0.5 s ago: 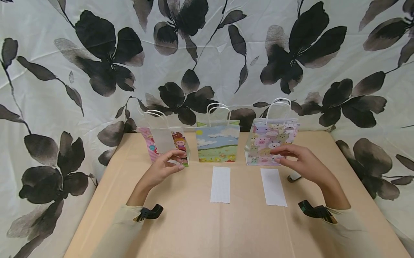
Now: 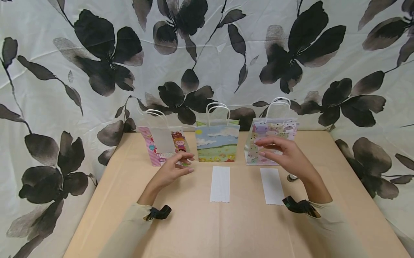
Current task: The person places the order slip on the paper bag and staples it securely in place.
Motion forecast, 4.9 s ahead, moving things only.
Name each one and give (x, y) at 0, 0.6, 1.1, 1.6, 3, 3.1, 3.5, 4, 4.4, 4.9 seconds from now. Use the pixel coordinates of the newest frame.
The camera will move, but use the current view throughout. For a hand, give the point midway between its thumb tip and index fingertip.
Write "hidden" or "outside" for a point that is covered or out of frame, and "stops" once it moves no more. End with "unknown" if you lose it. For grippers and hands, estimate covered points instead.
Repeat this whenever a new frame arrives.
white paper order slip: (221, 184) (221, 184) (221, 184) (221, 184) (218, 175) (218, 173) (215, 165) (214, 154) (216, 149) (216, 146)
left hand: (192, 163) (201, 166) (209, 168) (214, 169) (209, 166) (208, 164) (207, 156) (205, 146) (206, 141) (206, 138)
right hand: (259, 149) (249, 136) (242, 130) (233, 127) (226, 125) (226, 125) (225, 126) (222, 126) stops

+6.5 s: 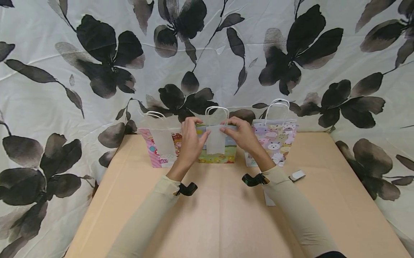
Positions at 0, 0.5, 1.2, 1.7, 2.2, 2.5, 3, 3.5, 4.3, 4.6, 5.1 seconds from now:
right hand: (220, 127) (220, 128) (220, 128) (220, 128) (220, 129) (220, 129) (221, 129) (226, 127) (253, 144) (265, 154) (282, 164)

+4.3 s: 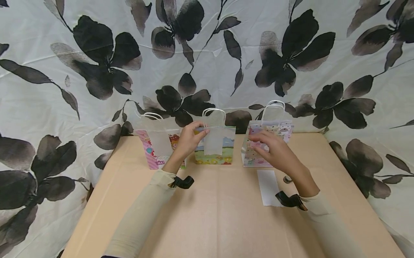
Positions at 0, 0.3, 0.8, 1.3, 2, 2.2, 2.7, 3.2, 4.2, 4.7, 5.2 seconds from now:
small white stapler: (288, 179) (288, 179) (288, 179) (288, 179) (289, 176) (290, 177) (289, 177) (288, 175) (282, 164) (275, 159) (264, 147)
right hand: (250, 144) (262, 154) (278, 164) (290, 169) (293, 175) (292, 176) (293, 177) (292, 177) (285, 163) (280, 156) (270, 145)

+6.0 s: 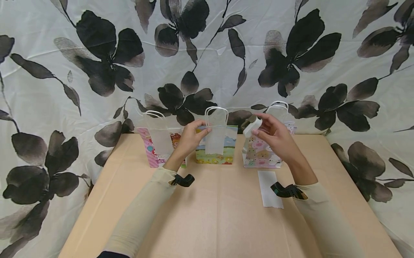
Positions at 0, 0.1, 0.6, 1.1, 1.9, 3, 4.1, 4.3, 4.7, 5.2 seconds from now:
small white stapler: (252, 126) (250, 124) (241, 111) (228, 108) (217, 119) stops
right hand: (254, 123) (252, 120) (243, 106) (229, 103) (217, 112) (216, 112) (217, 114) (218, 113) (218, 120) (220, 121)

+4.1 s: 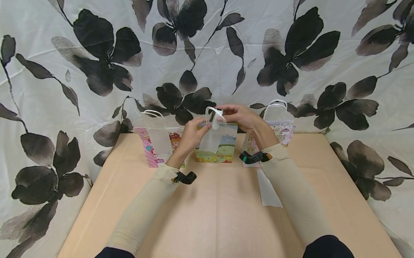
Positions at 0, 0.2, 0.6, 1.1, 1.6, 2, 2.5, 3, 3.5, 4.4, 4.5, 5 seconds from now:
small white stapler: (216, 119) (216, 119) (216, 120) (217, 118) (216, 119) (217, 121) (216, 122) (217, 122) (218, 121) (218, 114) (219, 113) (227, 110)
right hand: (216, 113) (216, 112) (217, 119) (219, 120) (214, 121) (214, 122) (214, 123) (214, 123) (214, 122) (215, 111) (215, 111) (221, 112)

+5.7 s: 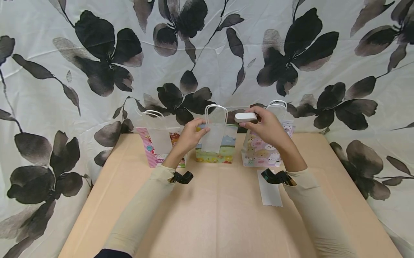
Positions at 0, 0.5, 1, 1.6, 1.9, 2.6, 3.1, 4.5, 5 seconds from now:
small white stapler: (246, 118) (265, 136) (280, 151) (293, 165) (298, 171) (303, 177) stops
left hand: (208, 127) (208, 126) (205, 122) (202, 124) (198, 127) (200, 138) (207, 143) (233, 162) (247, 173)
right hand: (242, 120) (263, 139) (277, 154) (291, 168) (295, 173) (303, 180) (304, 180) (295, 150) (297, 132)

